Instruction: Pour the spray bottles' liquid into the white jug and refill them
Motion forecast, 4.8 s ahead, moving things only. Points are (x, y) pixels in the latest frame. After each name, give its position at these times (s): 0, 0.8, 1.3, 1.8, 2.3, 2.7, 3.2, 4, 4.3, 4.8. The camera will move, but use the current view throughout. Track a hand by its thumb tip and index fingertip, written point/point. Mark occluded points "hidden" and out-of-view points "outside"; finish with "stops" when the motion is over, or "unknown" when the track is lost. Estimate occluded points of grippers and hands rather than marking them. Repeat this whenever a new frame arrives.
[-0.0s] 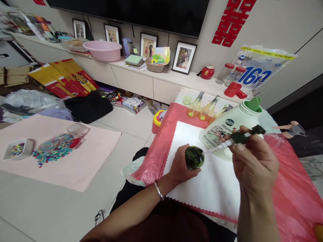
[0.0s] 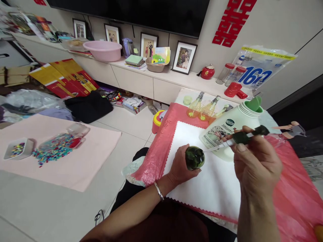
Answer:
dark green spray head with tube: (245, 136) (203, 150) (203, 149) (205, 149) stops
right hand: (236, 143)/(245, 131) (200, 155)/(200, 147) (198, 156)/(200, 144) (202, 155)/(210, 138) (199, 155)/(218, 136) (201, 154)/(219, 136) (198, 155)/(215, 133) (196, 155)/(209, 136) (197, 156)/(213, 136) (200, 153)/(212, 138)

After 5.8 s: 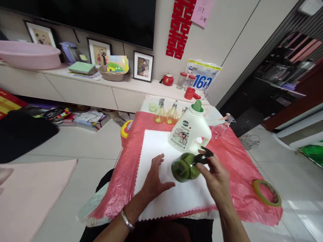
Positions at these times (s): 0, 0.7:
left hand: (175, 183)/(163, 155) (167, 173)/(168, 161)

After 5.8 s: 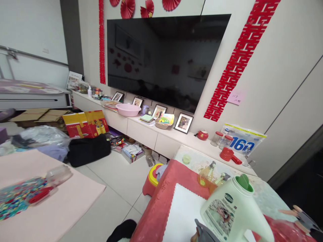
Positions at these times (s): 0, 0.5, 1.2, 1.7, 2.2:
grey and pale green spray head with tube: hidden hidden (205, 211) (181, 212) (182, 211)

